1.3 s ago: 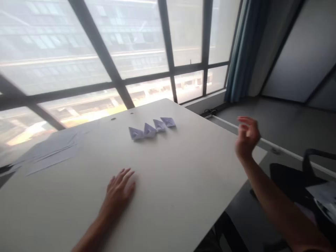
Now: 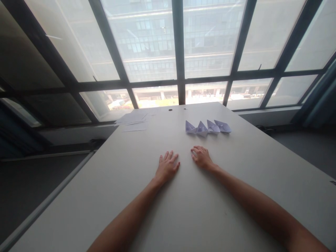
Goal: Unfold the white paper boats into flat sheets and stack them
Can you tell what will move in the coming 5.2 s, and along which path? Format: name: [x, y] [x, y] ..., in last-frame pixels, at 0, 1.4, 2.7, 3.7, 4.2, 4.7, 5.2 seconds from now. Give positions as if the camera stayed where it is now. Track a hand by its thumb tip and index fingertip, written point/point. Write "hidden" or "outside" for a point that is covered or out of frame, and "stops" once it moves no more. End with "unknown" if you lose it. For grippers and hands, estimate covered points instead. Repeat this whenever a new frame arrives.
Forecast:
white paper boat: [191, 128] [173, 150] [182, 160] [182, 163] [178, 158] [184, 155] [184, 157]
right hand: [193, 155]/[191, 151] [180, 163]/[178, 160] [182, 158]/[184, 154] [186, 161]/[186, 163] [185, 158]/[186, 161] [191, 151]/[192, 152] [186, 152]/[186, 155]

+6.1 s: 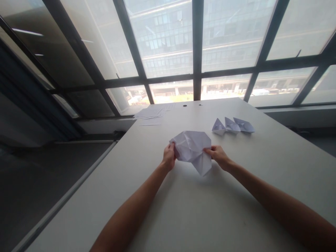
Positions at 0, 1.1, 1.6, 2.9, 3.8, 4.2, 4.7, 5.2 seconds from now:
white paper boat: [193, 150] [200, 143] [194, 143] [187, 154] [185, 163] [182, 162] [181, 168] [182, 164]
left hand: [175, 141]/[178, 143] [187, 152]/[186, 148] [171, 143]/[170, 135] [163, 156]/[157, 155] [174, 150]/[172, 140] [192, 163]/[190, 151] [181, 153]/[178, 144] [174, 175]/[177, 164]
right hand: [203, 149]/[203, 153] [207, 146]/[210, 155] [209, 147]/[209, 149] [206, 149]/[205, 151] [200, 158]/[200, 152] [203, 149]/[199, 144] [191, 181]/[185, 162] unknown

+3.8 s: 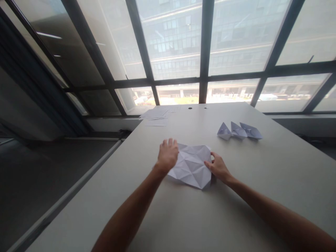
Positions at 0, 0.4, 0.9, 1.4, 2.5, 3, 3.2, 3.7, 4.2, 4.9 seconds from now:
white paper boat: [191, 165] [187, 165] [187, 170] [188, 167] stops
white paper boat: [224, 132] [224, 132] [224, 132] [224, 132] [224, 130] [196, 138] [190, 148] [198, 157] [194, 162] [197, 152]
left hand: [179, 151]/[177, 142] [196, 166]/[194, 154] [185, 155]/[183, 146] [177, 176]/[181, 166] [188, 155]/[186, 146] [189, 142]/[187, 138] [187, 143]/[188, 153] [194, 151]/[191, 148] [198, 150]/[197, 152] [180, 143]/[181, 145]
right hand: [204, 162]/[205, 155] [209, 153]/[204, 148] [195, 184]/[189, 165] unknown

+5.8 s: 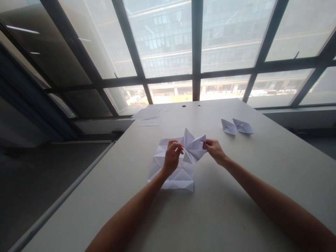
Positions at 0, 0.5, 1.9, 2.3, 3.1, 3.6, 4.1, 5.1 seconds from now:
white paper boat: [192, 147] [192, 154] [189, 139] [183, 138] [182, 139] [182, 142] [184, 159] [183, 149]
left hand: [182, 146]/[183, 149] [188, 152]/[184, 143] [181, 143]/[179, 143] [180, 142]/[178, 143] [174, 141]/[171, 139] [168, 140]/[166, 140] [177, 151]/[175, 148] [163, 139]/[165, 136]
right hand: [201, 141]/[200, 146] [201, 142]/[198, 145] [201, 140]/[202, 141] [193, 154]/[193, 146] [208, 138]/[207, 140] [213, 141]/[207, 143] [200, 154]/[203, 155] [208, 145]/[208, 142]

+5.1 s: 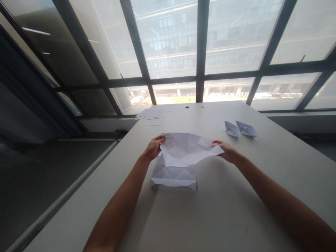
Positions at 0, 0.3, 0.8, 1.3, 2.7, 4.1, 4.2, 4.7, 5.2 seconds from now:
white paper boat: [186, 149] [192, 156] [196, 143] [194, 143] [178, 165] [170, 168] stops
left hand: [167, 139]/[169, 136] [170, 140]/[171, 138] [171, 147]/[170, 146] [169, 141]/[168, 143] [176, 177]/[179, 162] [171, 169]/[174, 166] [179, 179]/[174, 161] [178, 185]/[177, 169] [171, 167]/[173, 164]
right hand: [211, 146]/[210, 143] [210, 143]/[213, 142] [220, 134]/[225, 134] [218, 137]/[223, 137] [173, 152]/[174, 145] [168, 163]/[165, 151] [171, 160]/[167, 150] [177, 149]/[177, 141] [172, 163]/[174, 153]

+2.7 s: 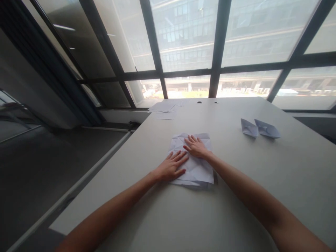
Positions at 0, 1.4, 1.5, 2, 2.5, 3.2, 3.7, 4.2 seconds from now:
white paper boat: [191, 160] [183, 162] [183, 163] [185, 165] [186, 163] [189, 167] [195, 167] [191, 171]
left hand: [186, 171]/[190, 157] [182, 163]/[185, 160] [188, 174]/[185, 156] [187, 179]/[187, 163] [181, 161]/[183, 158] [196, 135]/[196, 129] [186, 140]/[189, 139] [196, 148]/[200, 148]
right hand: [184, 147]/[185, 139] [178, 157]/[176, 145] [181, 154]/[177, 144] [187, 143]/[188, 136] [182, 157]/[184, 148] [181, 158]/[182, 148] [196, 146]/[190, 140] [264, 125]/[262, 123]

